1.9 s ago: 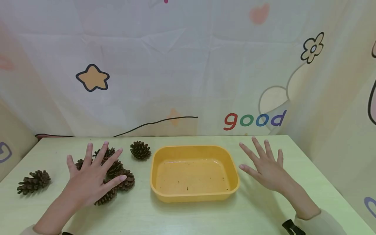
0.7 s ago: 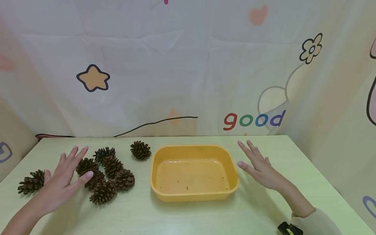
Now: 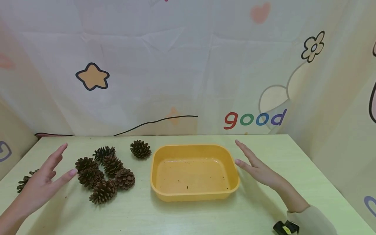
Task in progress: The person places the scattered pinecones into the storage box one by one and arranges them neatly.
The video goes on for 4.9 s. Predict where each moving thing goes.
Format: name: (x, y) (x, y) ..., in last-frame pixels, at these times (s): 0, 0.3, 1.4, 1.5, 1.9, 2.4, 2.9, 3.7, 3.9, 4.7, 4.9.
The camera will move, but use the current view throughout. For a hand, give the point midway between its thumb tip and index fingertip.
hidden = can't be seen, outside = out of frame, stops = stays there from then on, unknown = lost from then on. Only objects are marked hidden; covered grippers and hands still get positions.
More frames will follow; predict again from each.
brown pinecone: (26, 181) (26, 181) (26, 181) (26, 181) (26, 181) (26, 181) (37, 181) (42, 174) (50, 172) (93, 166) (103, 165)
left hand: (80, 153) (73, 153) (44, 155) (43, 156) (44, 159) (48, 163) (52, 167) (61, 162) (68, 158) (110, 156) (119, 156)
right hand: (234, 148) (233, 149) (226, 158) stops

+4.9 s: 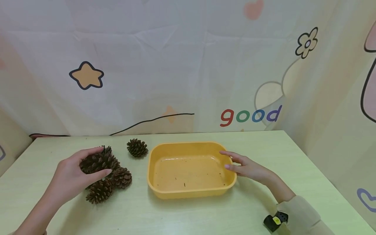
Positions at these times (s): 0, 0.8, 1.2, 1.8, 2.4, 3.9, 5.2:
brown pinecone: (96, 163) (143, 161) (162, 164) (191, 166) (211, 171) (220, 177) (219, 179)
left hand: (115, 155) (155, 158) (172, 160) (199, 162) (216, 167) (223, 172) (183, 170)

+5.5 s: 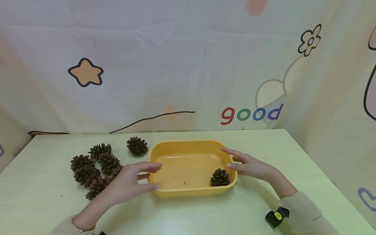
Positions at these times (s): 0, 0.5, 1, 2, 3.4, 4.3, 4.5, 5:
brown pinecone: (97, 189) (97, 189) (97, 189) (100, 189) (100, 189) (115, 185) (123, 181) (144, 177)
left hand: (165, 172) (139, 175) (120, 176) (108, 180) (107, 184) (123, 180) (130, 177) (149, 173)

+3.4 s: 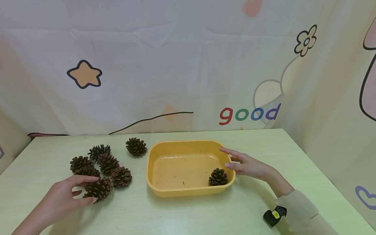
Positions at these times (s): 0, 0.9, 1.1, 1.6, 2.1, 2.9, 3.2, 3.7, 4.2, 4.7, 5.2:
brown pinecone: (99, 189) (114, 185) (122, 181) (143, 176) (160, 172) (183, 172) (189, 173) (197, 175) (198, 177) stops
left hand: (106, 184) (122, 180) (129, 177) (148, 173) (166, 169) (188, 169) (195, 170) (202, 171) (202, 173) (201, 174) (201, 175)

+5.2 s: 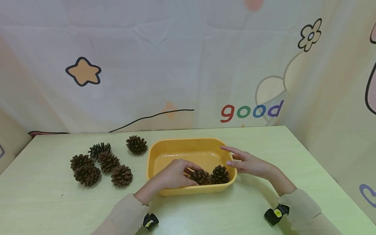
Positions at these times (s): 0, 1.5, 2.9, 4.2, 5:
left hand: (202, 174) (172, 167) (128, 166) (132, 167) (133, 167)

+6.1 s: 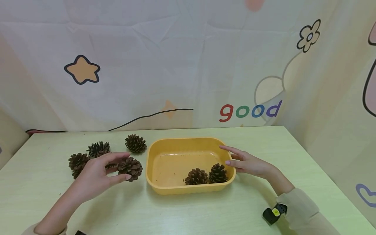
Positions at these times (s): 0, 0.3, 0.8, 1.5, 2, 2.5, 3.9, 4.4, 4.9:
brown pinecone: (130, 169) (136, 167) (151, 166) (168, 168) (174, 173) (175, 176) (180, 178) stops
left hand: (137, 162) (143, 161) (157, 160) (174, 162) (180, 167) (182, 172) (185, 172) (171, 166) (147, 164)

